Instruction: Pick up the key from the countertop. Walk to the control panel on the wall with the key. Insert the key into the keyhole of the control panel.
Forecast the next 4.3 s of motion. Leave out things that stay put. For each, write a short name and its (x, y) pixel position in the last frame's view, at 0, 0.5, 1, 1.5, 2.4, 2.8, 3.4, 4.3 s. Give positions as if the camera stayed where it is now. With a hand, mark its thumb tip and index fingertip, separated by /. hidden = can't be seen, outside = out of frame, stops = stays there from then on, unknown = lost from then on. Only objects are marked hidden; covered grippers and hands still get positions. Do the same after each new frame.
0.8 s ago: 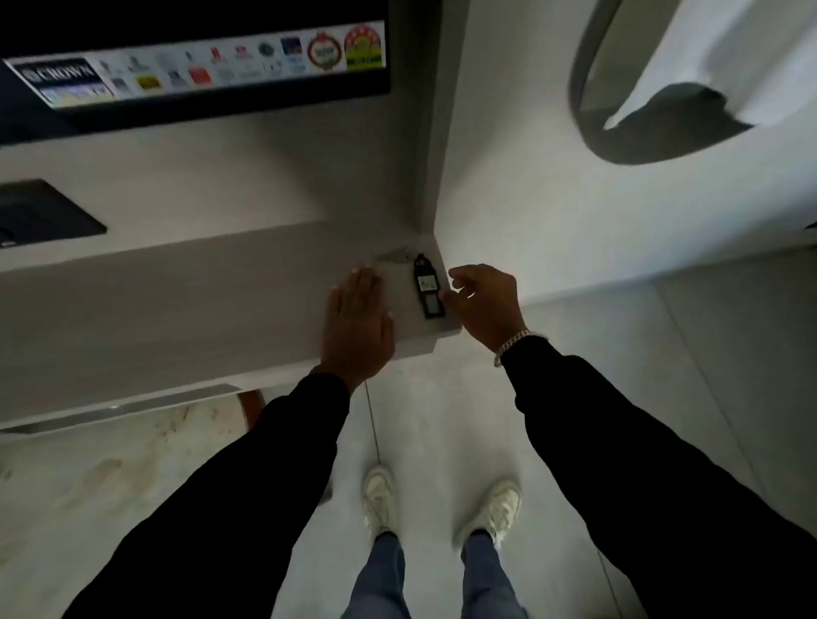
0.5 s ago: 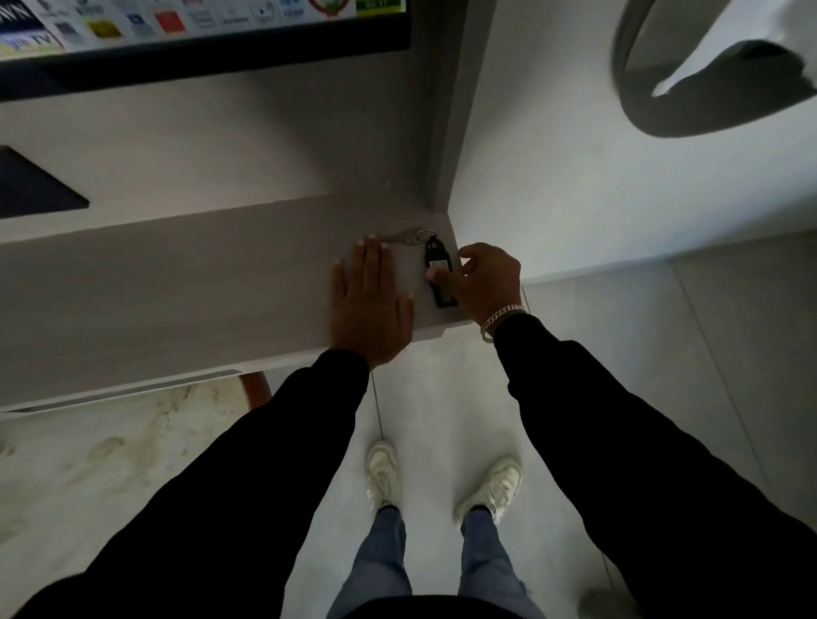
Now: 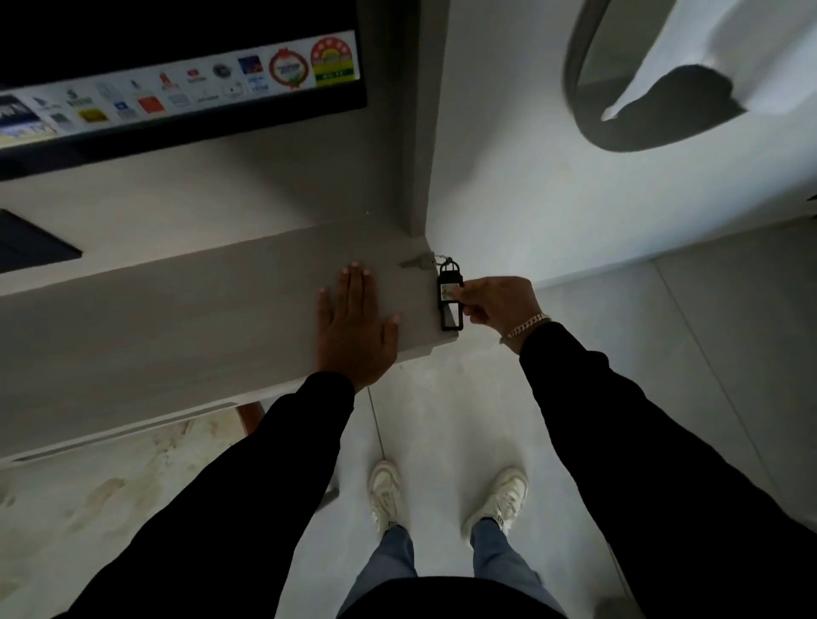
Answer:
key with black fob: (449, 294) (674, 270) outside outside outside outside outside outside
left hand: (392, 318)/(363, 276) (594, 269)/(578, 216) outside outside outside outside outside outside
right hand: (452, 293)/(458, 297) (676, 272)/(680, 272) outside outside outside outside outside outside

